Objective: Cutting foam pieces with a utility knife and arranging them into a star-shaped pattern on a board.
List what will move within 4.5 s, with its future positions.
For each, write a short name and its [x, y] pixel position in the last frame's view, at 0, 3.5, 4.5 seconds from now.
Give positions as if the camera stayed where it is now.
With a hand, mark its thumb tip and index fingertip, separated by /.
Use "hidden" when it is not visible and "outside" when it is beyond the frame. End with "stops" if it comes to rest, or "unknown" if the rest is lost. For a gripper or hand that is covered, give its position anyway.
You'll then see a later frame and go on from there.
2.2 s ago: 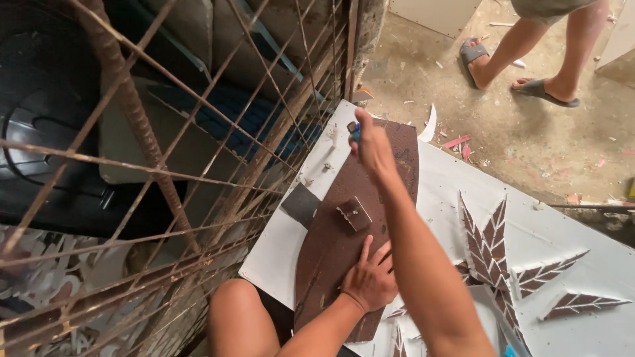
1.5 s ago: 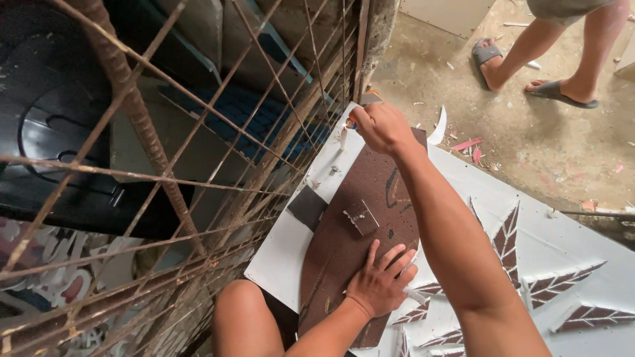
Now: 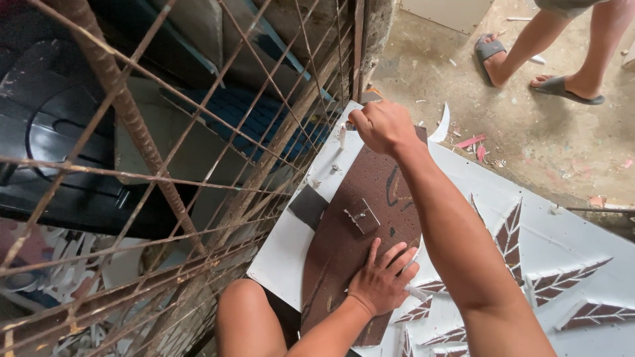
translucent glue stick: hidden [419, 238] outside
white foam strip: hidden [391, 256] [373, 255]
left hand: [405, 287]/[415, 268] [410, 272]/[417, 256] [385, 278]/[391, 232]
right hand: [354, 113]/[375, 128] outside outside

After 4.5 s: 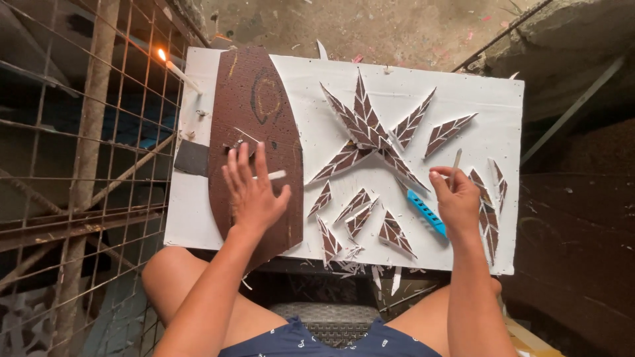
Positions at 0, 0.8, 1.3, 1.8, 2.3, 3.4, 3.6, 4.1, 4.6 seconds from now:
translucent glue stick: [455, 167] [392, 130] [410, 131] [492, 150] [409, 133] [404, 138] stops
long brown patterned foam spike: [346, 115] [346, 115] [346, 115] [346, 115] [346, 115] [345, 107] [336, 100] [286, 91] [298, 99]
left hand: [282, 187]/[261, 143] [388, 162]/[383, 138] [389, 161]/[383, 137] [389, 161]/[382, 137] [389, 161]/[382, 138] [372, 153]/[383, 137] [366, 144]/[378, 128] [329, 122]/[338, 105] [362, 152]/[359, 122]
right hand: [433, 175]/[433, 171] [395, 143]/[392, 132] [404, 143]/[400, 134] [474, 158]/[480, 150] [408, 143]/[413, 126] [395, 158]/[402, 131] stops

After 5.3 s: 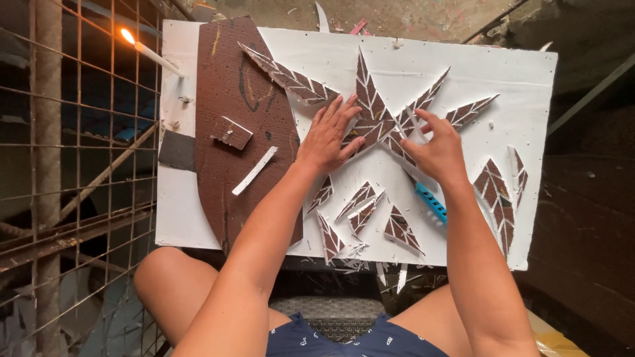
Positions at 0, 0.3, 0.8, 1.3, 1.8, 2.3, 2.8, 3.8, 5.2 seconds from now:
translucent glue stick: [415, 122] [392, 100] [386, 98] [385, 96] [385, 81] [313, 42] [157, 57] [151, 59] [155, 62]
broad brown patterned foam spike: [367, 92] [365, 89] [361, 89] [361, 88] [362, 75] [345, 59] stops
left hand: [365, 140]/[361, 109] [365, 140]/[361, 109] [366, 139]/[349, 126] [367, 139]/[350, 127] [366, 138]/[350, 127] [365, 140]/[349, 98] [366, 141]/[348, 128] stops
right hand: [401, 144]/[418, 112] [381, 114]/[387, 102] [376, 116]/[379, 103] [375, 116]/[380, 103] [373, 101]/[379, 88] [333, 62]/[319, 48] [169, 73]/[177, 74] [161, 77]/[157, 70] [164, 83]/[163, 71]

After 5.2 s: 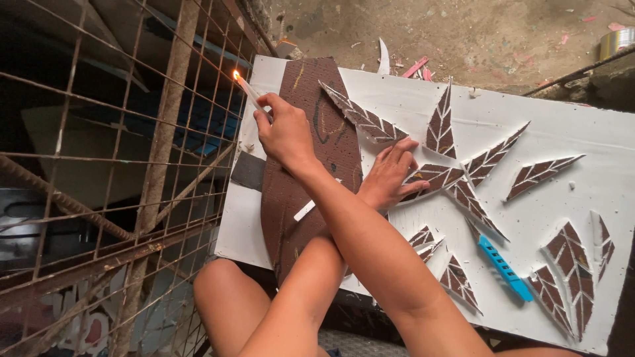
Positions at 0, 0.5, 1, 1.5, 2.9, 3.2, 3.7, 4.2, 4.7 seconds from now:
translucent glue stick: [252, 95] [249, 91] [251, 91] [411, 115] [459, 157] [464, 158] [460, 163] [452, 148] [444, 131]
broad brown patterned foam spike: [442, 126] [442, 126] [442, 126] [442, 126] [442, 126] [442, 126] [442, 126] [442, 126] [462, 125]
right hand: [256, 114]/[256, 103] [258, 108]/[257, 101] [261, 109]/[258, 102] [420, 122]/[415, 114] [468, 154]/[465, 151] [472, 157]/[469, 153] [468, 157]/[467, 161] [470, 126]/[473, 132] [447, 146]/[437, 120]

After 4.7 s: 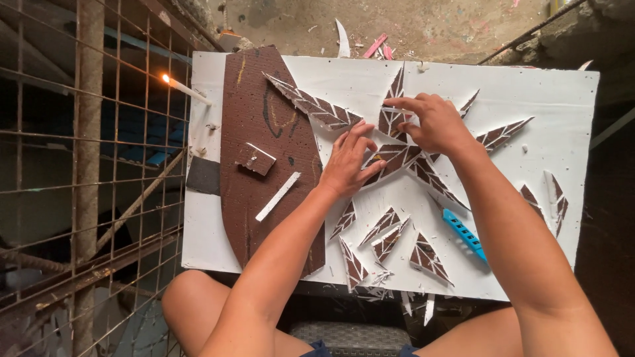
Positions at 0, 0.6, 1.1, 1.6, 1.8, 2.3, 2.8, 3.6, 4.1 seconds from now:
translucent glue stick: [395, 110] [395, 117] [395, 124] [398, 131] [398, 131] [409, 134] [415, 124] [492, 129] [484, 155]
left hand: [389, 163]/[374, 152] [389, 163]/[374, 151] [389, 162]/[374, 152] [388, 163]/[376, 146] [388, 163]/[378, 141] [387, 161]/[391, 137] [388, 161]/[391, 137] [400, 154]/[392, 134] [399, 155]/[391, 136]
right hand: [400, 124]/[387, 100] [396, 133]/[381, 109] [398, 137]/[385, 113] [398, 138]/[385, 112] [399, 138]/[385, 111] [406, 147]/[406, 124] [406, 146]/[410, 129] [480, 128]/[476, 132] [474, 158]/[470, 155]

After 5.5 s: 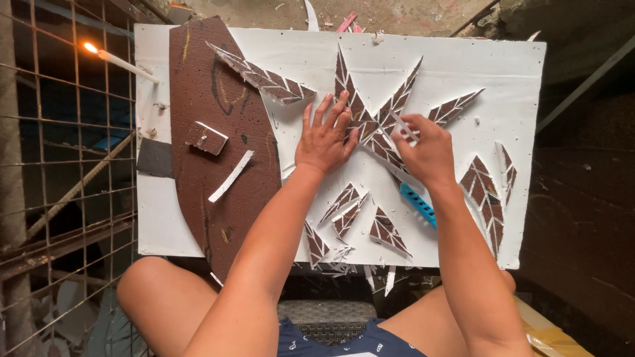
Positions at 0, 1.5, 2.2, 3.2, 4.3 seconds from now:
left hand: [357, 130]/[348, 112] [371, 146]/[348, 112] [371, 146]/[348, 112] [351, 144]/[348, 112] [357, 144]/[363, 108]
right hand: [393, 134]/[399, 121] [388, 131]/[391, 115] [391, 130]/[392, 114] [381, 148]/[393, 115] [384, 146]/[387, 113]

